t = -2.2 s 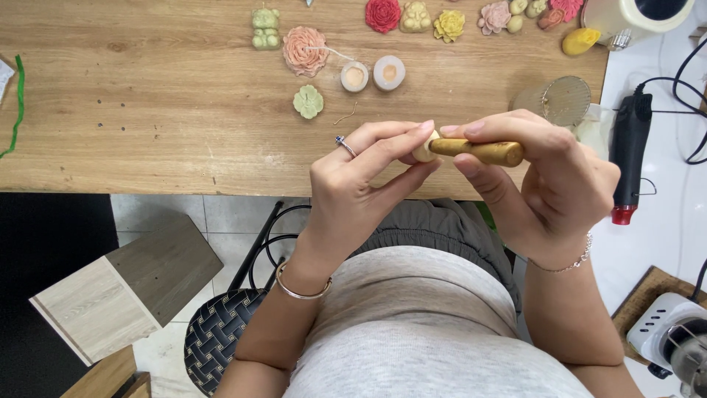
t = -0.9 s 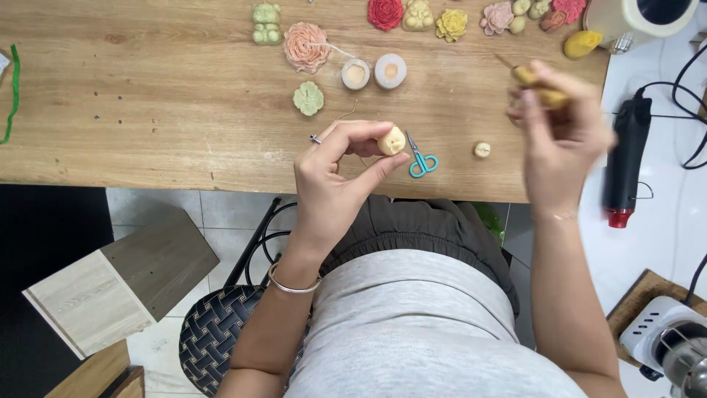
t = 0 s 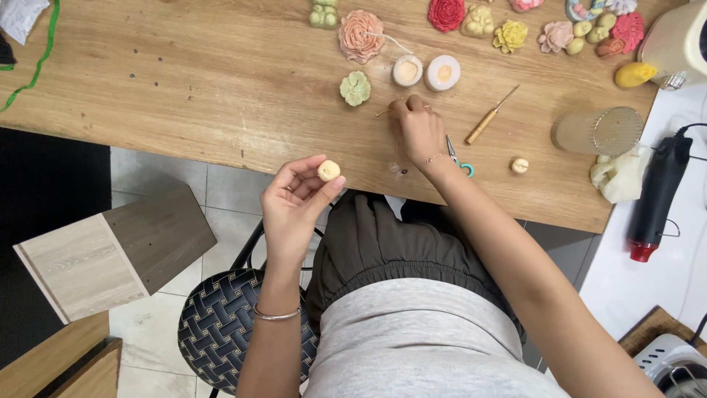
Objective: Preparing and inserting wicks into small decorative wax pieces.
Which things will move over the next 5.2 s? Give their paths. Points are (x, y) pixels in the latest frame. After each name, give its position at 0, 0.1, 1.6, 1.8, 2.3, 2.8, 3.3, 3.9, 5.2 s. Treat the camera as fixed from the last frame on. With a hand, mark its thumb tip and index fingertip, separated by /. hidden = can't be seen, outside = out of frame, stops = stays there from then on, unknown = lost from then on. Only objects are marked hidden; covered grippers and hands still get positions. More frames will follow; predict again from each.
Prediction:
small cream wax piece: (328, 170) (331, 171) (496, 153) (494, 150) (460, 131) (507, 182) (495, 168) (489, 166) (497, 173)
cream candle wick: (386, 111) hidden (563, 165) (561, 161) (546, 159) (516, 165) (561, 180) (528, 175) (518, 178)
left hand: (338, 181)/(324, 157) (339, 182)/(327, 160) (486, 164)/(507, 135) (484, 161)/(505, 134) (456, 146)/(469, 114) (504, 212)/(517, 178) (495, 181)/(512, 154) (485, 182)/(503, 146) (493, 202)/(508, 157)
right hand: (396, 122)/(396, 110) (392, 120)/(393, 110) (533, 159)/(555, 164) (530, 156)/(554, 159) (546, 162)/(555, 144) (519, 175)/(519, 166) (537, 169)/(552, 161) (523, 182)/(544, 168) (514, 186)/(529, 179)

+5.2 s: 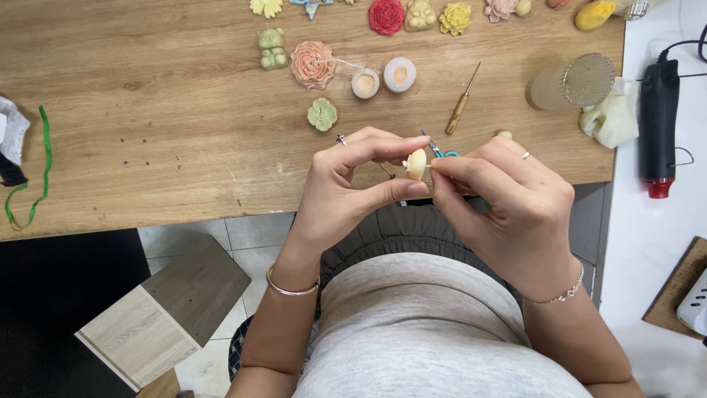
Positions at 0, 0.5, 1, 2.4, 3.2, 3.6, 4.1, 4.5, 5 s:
small cream wax piece: (416, 164) (410, 160) (416, 168) (435, 178) (446, 190) (441, 184) (441, 180) (472, 161) (455, 168)
cream candle wick: (430, 166) (425, 163) (429, 169) hidden hidden (434, 186) (435, 184) (440, 177) (445, 169)
left hand: (421, 193)/(423, 145) (413, 184)/(418, 133) (409, 176)/(421, 143) (434, 200)/(433, 168) (444, 212)/(446, 177) (444, 205)/(437, 155) (443, 200)/(439, 147) (454, 194)/(451, 146) (452, 191)/(461, 142)
right hand: (436, 172)/(443, 164) (430, 170)/(437, 157) (435, 174)/(441, 169) (453, 187)/(455, 172) (464, 186)/(456, 169) (465, 182)/(460, 175) (465, 179)/(460, 171) (486, 165)/(464, 150) (473, 167)/(445, 152)

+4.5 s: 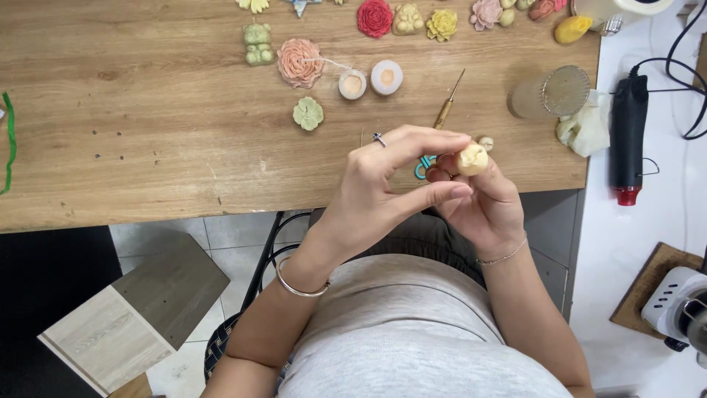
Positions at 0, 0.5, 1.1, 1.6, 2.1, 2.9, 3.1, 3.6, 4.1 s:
small cream wax piece: (472, 159) (455, 166) (458, 166) (468, 152) (409, 147) (433, 122) (449, 118) (465, 121) (471, 121)
cream candle wick: (440, 175) (444, 167) (449, 159) (491, 157) (423, 142) (450, 112) (466, 105) (490, 116) (497, 113)
small turquoise scissors: (424, 164) (424, 164) (424, 164) (424, 164) (424, 164) (471, 141) (527, 142) (500, 140) (501, 136)
left hand: (456, 191)/(455, 143) (453, 189)/(463, 139) (451, 178)/(459, 150) (452, 143)/(460, 142) (394, 147)/(416, 142) (416, 124)/(436, 118) (429, 119)/(449, 111) (445, 120)/(458, 115) (451, 118)/(466, 115)
right hand: (483, 164)/(461, 149) (472, 165)/(444, 150) (470, 177)/(465, 168) (531, 156)/(525, 142) (439, 119)/(455, 125) (470, 157)/(468, 159) (501, 160)/(501, 157) (471, 167)/(514, 144) (469, 166)/(509, 147)

